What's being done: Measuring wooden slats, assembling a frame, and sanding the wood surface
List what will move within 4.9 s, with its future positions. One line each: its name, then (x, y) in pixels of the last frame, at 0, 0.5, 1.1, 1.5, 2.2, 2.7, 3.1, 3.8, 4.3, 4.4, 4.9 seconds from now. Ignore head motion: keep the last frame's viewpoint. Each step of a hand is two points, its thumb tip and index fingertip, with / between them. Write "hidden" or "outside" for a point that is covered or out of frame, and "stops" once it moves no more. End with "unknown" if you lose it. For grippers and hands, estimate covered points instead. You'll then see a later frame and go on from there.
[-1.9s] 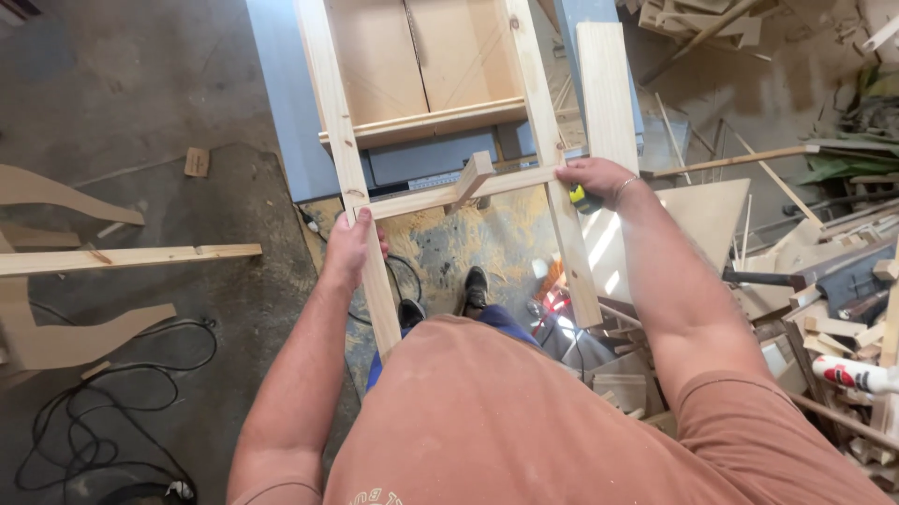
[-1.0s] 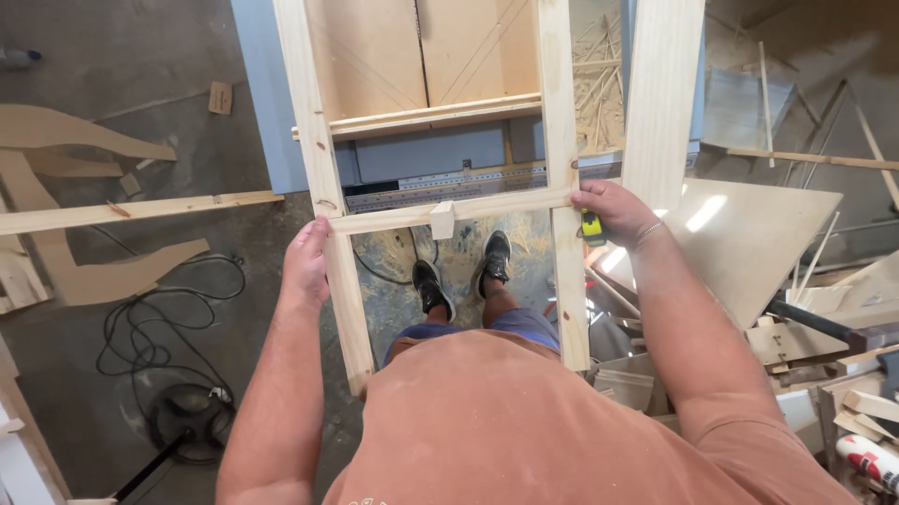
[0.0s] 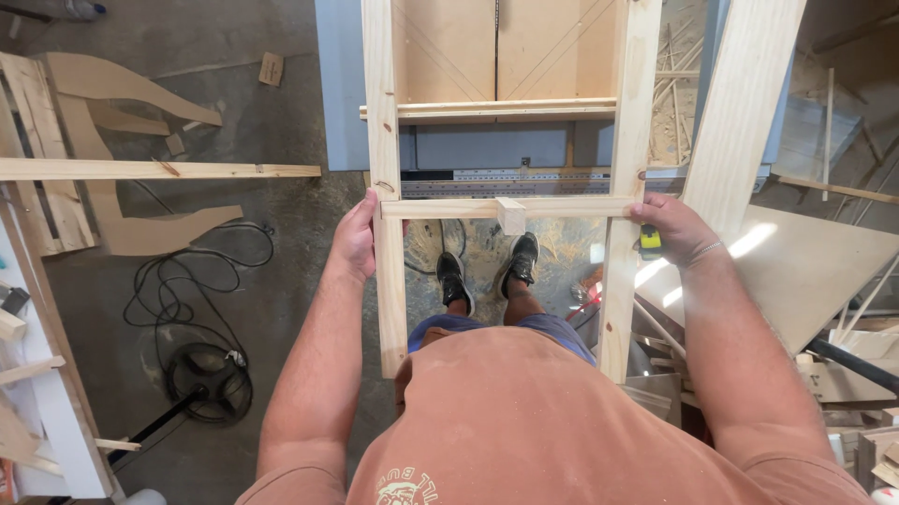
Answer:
long notched pine rail: (635, 107) (633, 105) (632, 108) (632, 108) (629, 107) (629, 99) (624, 91) (630, 93) (636, 109) stops
left hand: (375, 191)/(388, 200) (386, 191)/(394, 202) (385, 189)/(394, 199) (380, 188)/(393, 197) (373, 189)/(383, 192) (364, 179)/(402, 198) (407, 215)/(401, 206) (381, 197)/(400, 205) (387, 198)/(396, 206) (386, 197)/(395, 206) (380, 188)/(399, 197)
right hand: (628, 210)/(624, 212) (628, 211)/(625, 211) (626, 207)/(620, 209) (621, 203)/(627, 215) (620, 203)/(624, 217) (615, 206)/(618, 215) (603, 216)/(604, 201) (597, 204)/(614, 201) (627, 202)/(622, 210) stops

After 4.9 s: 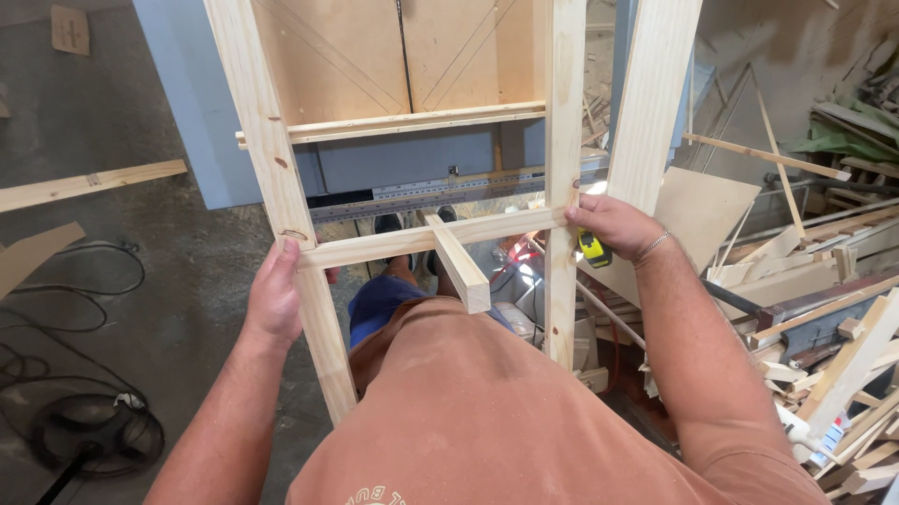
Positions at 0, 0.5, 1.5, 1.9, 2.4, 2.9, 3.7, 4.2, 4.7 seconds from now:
wooden cross of two slats: (444, 236) (446, 237) (439, 241) (446, 243) (443, 243) (437, 252) (418, 267) (417, 274) (420, 278)
yellow and black tape measure: (593, 248) (591, 248) (586, 248) (589, 259) (571, 300) (474, 312) (460, 313) (460, 319) (470, 324)
long notched pine rail: (267, 137) (268, 142) (274, 164) (274, 164) (274, 164) (274, 164) (265, 163) (265, 164) (273, 145)
left hand: (290, 239)/(315, 240) (252, 236)/(287, 233) (436, 260)/(422, 253) (445, 268)/(423, 254) (431, 254)/(410, 238) (400, 257)/(397, 245) (278, 304)/(327, 324) (292, 301)/(323, 320) (299, 264)/(299, 251)
right hand: (562, 206)/(552, 211) (566, 204)/(557, 211) (563, 214)/(560, 220) (569, 223)/(567, 233) (557, 250)/(550, 238) (445, 274)/(450, 245) (427, 285)/(445, 270) (430, 290)/(442, 266) (444, 293)/(450, 266)

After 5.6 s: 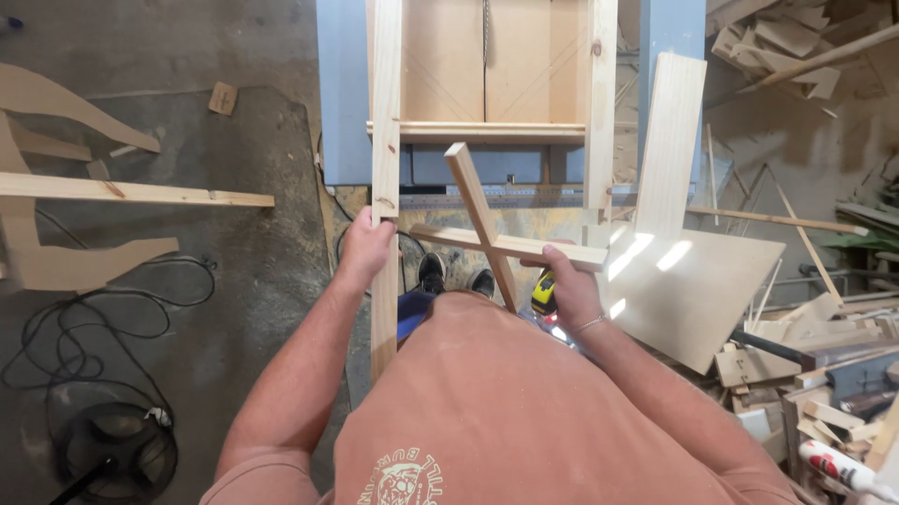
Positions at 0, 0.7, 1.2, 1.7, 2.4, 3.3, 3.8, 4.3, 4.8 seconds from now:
wooden cross of two slats: (493, 243) (553, 325) (467, 458) outside outside outside outside (32, 276) (108, 271)
yellow and black tape measure: (544, 292) (608, 408) (500, 467) outside (46, 472) outside stops
left hand: (394, 225)/(391, 219) (403, 265)/(376, 254) (430, 481)/(452, 451) outside outside outside outside outside (35, 299)/outside
right hand: (539, 244)/(545, 246) (616, 371)/(613, 340) outside (376, 493)/(364, 484) (50, 463)/(72, 452) outside outside (95, 297)/(107, 275) (151, 268)/(143, 255)

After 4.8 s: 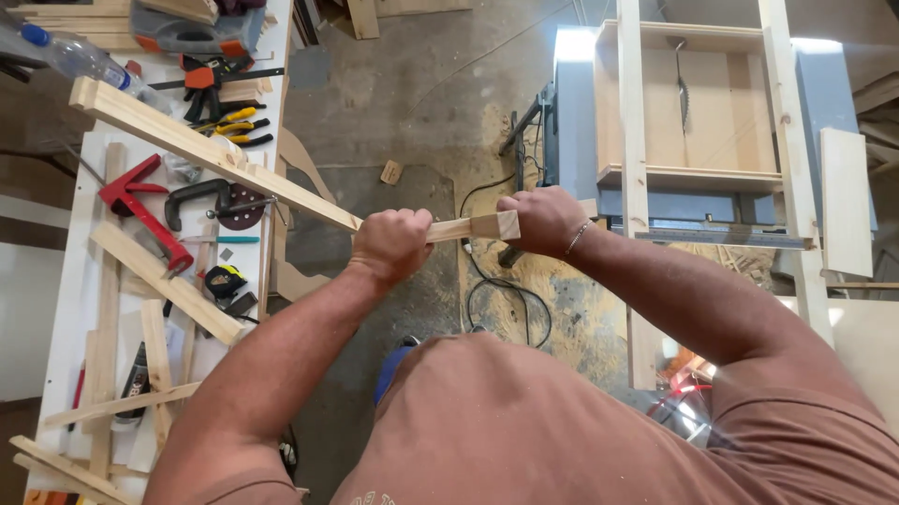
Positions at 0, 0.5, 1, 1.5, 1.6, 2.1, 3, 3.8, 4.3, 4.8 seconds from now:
wooden cross of two slats: (483, 227) (474, 204) (492, 201) (485, 194) (485, 194) (450, 194) (460, 206) (459, 208) (442, 197) (441, 250)
left hand: (424, 246)/(417, 233) (425, 223)/(423, 220) (419, 202)/(420, 207) (411, 206)/(406, 204) (412, 212)/(406, 205) (393, 207)/(385, 207) (374, 203)/(369, 202) (381, 217)/(373, 213) (380, 221)/(363, 209) (422, 264)/(390, 265)
right hand: (503, 231)/(510, 218) (504, 197)/(518, 192) (518, 194)/(539, 202) (521, 187)/(540, 189) (521, 188)/(538, 187) (493, 219)/(499, 209) (516, 194)/(524, 194) (513, 198)/(518, 189) (503, 195)/(504, 187) (469, 252)/(498, 247)

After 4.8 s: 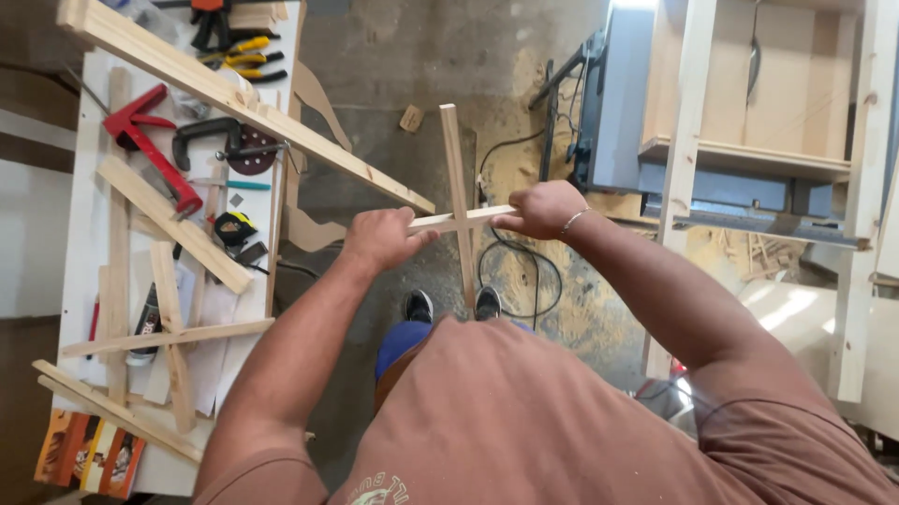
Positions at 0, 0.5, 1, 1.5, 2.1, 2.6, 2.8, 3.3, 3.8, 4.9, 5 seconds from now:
wooden cross of two slats: (461, 220) (457, 233) (465, 221) (466, 233) (477, 206) (488, 212) (493, 224) (480, 236) (465, 242) (413, 165) (411, 154)
left hand: (439, 234)/(405, 231) (441, 245)/(411, 250) (434, 233)/(407, 224) (454, 248)/(414, 248) (456, 226)/(454, 262) (476, 224)/(436, 225) (486, 237)/(447, 244) (474, 253)/(440, 261) (435, 266)/(417, 256) (422, 221)/(422, 233) (404, 208)/(425, 222)
right hand: (490, 226)/(522, 221) (475, 240)/(507, 236) (490, 231)/(516, 208) (485, 247)/(517, 233) (483, 231)/(500, 214) (516, 218)/(521, 203) (512, 232)/(525, 219) (508, 239)/(516, 227) (527, 234)/(533, 214) (875, 413)/(683, 311) (811, 394)/(640, 301)

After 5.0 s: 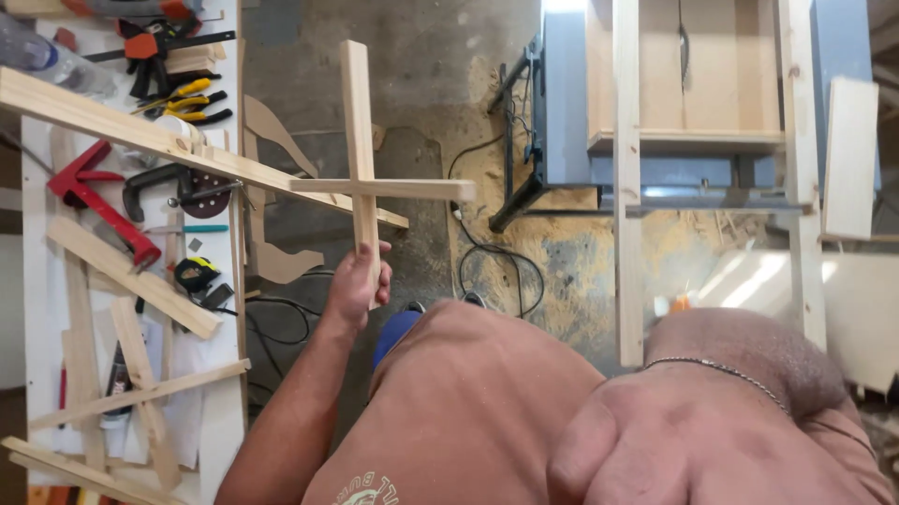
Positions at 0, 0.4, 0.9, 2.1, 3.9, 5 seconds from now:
wooden cross of two slats: (362, 187) (364, 170) (393, 176) (76, 287) hidden hidden
long notched pine rail: (627, 140) (627, 140) (627, 140) hidden (833, 66) (836, 9)
long notched pine rail: (801, 146) (801, 146) (801, 146) (801, 146) (801, 146) (855, 21)
left hand: (363, 240)/(387, 250) (343, 217)/(383, 257) (383, 233)/(405, 254) (111, 326)/(116, 337) (469, 202)/(464, 203) (809, 8)/(805, 33)
right hand: (692, 419)/(546, 339) (560, 367)/(493, 325) outside/(375, 495) (361, 362)/(343, 357) (771, 291)/(794, 281) (763, 277)/(807, 260)

